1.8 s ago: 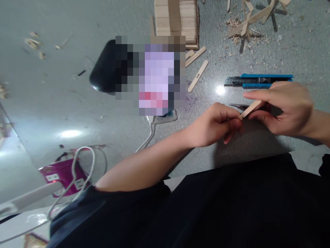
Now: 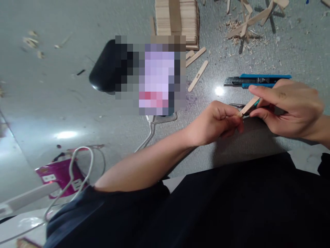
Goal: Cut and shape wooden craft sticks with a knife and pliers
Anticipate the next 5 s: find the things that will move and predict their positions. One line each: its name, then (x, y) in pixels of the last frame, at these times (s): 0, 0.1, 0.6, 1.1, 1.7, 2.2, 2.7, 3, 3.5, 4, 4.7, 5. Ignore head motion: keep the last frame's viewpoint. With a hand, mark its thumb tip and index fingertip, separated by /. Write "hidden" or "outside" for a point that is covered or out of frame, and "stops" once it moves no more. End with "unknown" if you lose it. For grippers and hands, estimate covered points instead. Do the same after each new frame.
wooden craft stick: (245, 110) (245, 110) (245, 110) (245, 108) (240, 98) (235, 91) (233, 89) (234, 89) (231, 98) (230, 100) stops
pink-handled knife: hidden hidden hidden hidden (271, 99) (263, 100) (267, 87) (282, 74) (256, 92) hidden hidden hidden
left hand: (259, 122)/(238, 134) (258, 123)/(239, 134) (254, 123)/(237, 133) (259, 120)/(238, 131) (248, 105)/(235, 124) (243, 96)/(233, 117) (240, 96)/(230, 117) (242, 93)/(232, 112) (228, 98)/(228, 109) (226, 103)/(223, 113) (225, 104)/(219, 116) (226, 103)/(221, 115)
right hand: (249, 112)/(241, 91) (249, 110)/(240, 90) (248, 112)/(240, 96) (248, 109)/(238, 91) (250, 109)/(250, 61) (248, 104)/(258, 102) (257, 91)/(261, 89) (270, 80)/(271, 81) (256, 94)/(258, 97) (251, 93)/(258, 102) (252, 91)/(260, 101) (249, 94)/(253, 97)

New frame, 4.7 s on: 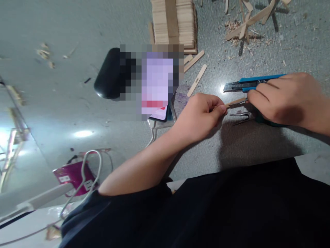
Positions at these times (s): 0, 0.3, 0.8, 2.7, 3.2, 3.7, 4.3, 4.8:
wooden craft stick: (230, 105) (229, 105) (228, 106) (223, 108) (224, 109) (227, 108) (229, 107) (226, 118)
pink-handled knife: hidden hidden hidden hidden hidden hidden (256, 108) (264, 120)
right hand: (253, 95)/(262, 104) (251, 97)/(255, 99) (251, 100)/(257, 105) (243, 99)/(241, 101) (243, 99)/(244, 101) (245, 98)/(248, 100) (250, 97)/(256, 100) (254, 110)/(257, 110)

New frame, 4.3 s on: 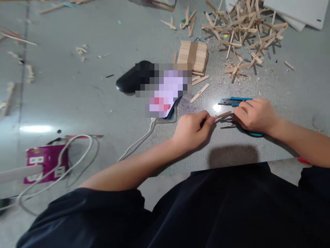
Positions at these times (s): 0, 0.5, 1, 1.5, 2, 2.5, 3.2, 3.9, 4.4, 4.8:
wooden craft stick: (219, 117) (215, 124) (215, 125) (217, 127) (213, 125) stops
teal-handled needle-nose pliers: (239, 124) (239, 124) (239, 124) (241, 123) (240, 117) (244, 102) stops
pink-handled knife: (235, 114) (242, 121) (262, 88) (257, 89) stops
blue utility knife: (243, 101) (243, 101) (243, 101) (242, 102) (236, 131) (242, 116) (239, 125) (246, 120) (248, 127) (245, 134)
left hand: (213, 120)/(206, 129) (209, 123)/(201, 134) (209, 124)/(200, 135) (210, 124)/(202, 135) (207, 122)/(200, 133) stops
right hand: (235, 112)/(240, 116) (236, 121)/(239, 122) (253, 87)/(254, 83) (238, 105)/(239, 97) (239, 129)/(238, 129) (243, 116)/(241, 114) (232, 129)/(239, 128) (225, 132)/(246, 127) (232, 127)/(245, 130) (235, 129)/(243, 133)

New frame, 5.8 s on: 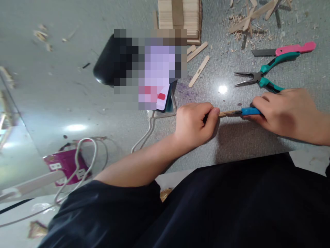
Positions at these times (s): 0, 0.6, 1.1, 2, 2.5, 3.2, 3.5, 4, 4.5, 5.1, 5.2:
left hand: (217, 110)/(208, 124) (225, 117)/(214, 125) (223, 116)/(213, 125) (226, 123)/(214, 132) (224, 122)/(215, 132) (224, 121)/(216, 131) (225, 120)/(216, 130) (225, 120)/(216, 130) stops
right hand: (247, 114)/(261, 109) (257, 108)/(260, 113) (250, 112)/(253, 109) (238, 120)/(247, 109) (234, 120)/(247, 108) (234, 117)/(245, 108) (233, 117)/(246, 108) (231, 118)/(245, 108) (231, 116)/(243, 107) stops

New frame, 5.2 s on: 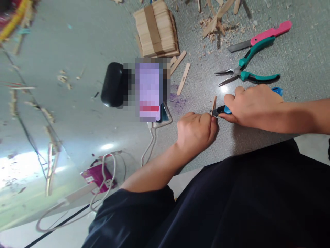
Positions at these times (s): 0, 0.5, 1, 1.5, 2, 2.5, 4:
wooden craft stick: (213, 112) (215, 113) (219, 116) (211, 114) (216, 116) (217, 131) (223, 117)
blue utility knife: (241, 105) (241, 101) (244, 105) (246, 106) (242, 109) (235, 134) (241, 117)
left hand: (214, 118)/(210, 130) (214, 117)/(207, 130) (217, 122)/(209, 134) (211, 119)/(204, 134) (214, 123)/(207, 135) (224, 130)/(218, 132) (215, 121)/(220, 114)
right hand: (221, 115)/(234, 103) (224, 115)/(236, 102) (231, 117)/(239, 102) (232, 117)/(238, 101) (227, 110)/(226, 103) (229, 130)/(225, 128) (239, 110)/(236, 110)

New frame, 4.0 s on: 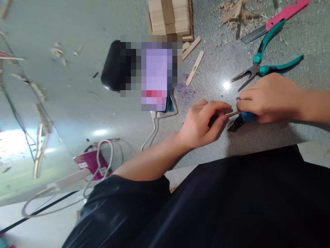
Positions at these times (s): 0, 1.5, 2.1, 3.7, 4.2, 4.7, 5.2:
wooden craft stick: (232, 114) (225, 108) (223, 106) hidden (220, 111) (221, 109) (223, 107)
blue utility knife: (249, 116) (254, 101) (252, 103) (250, 99) (257, 102) (255, 104) (252, 107)
left hand: (224, 117)/(230, 111) (220, 117)/(220, 119) (220, 117)/(220, 134) unknown
right hand: (248, 108)/(245, 108) (232, 113)/(249, 103) (231, 109)/(245, 100) (227, 110)/(255, 103) (238, 114)/(261, 102) (238, 112)/(251, 106) (238, 115)/(249, 108)

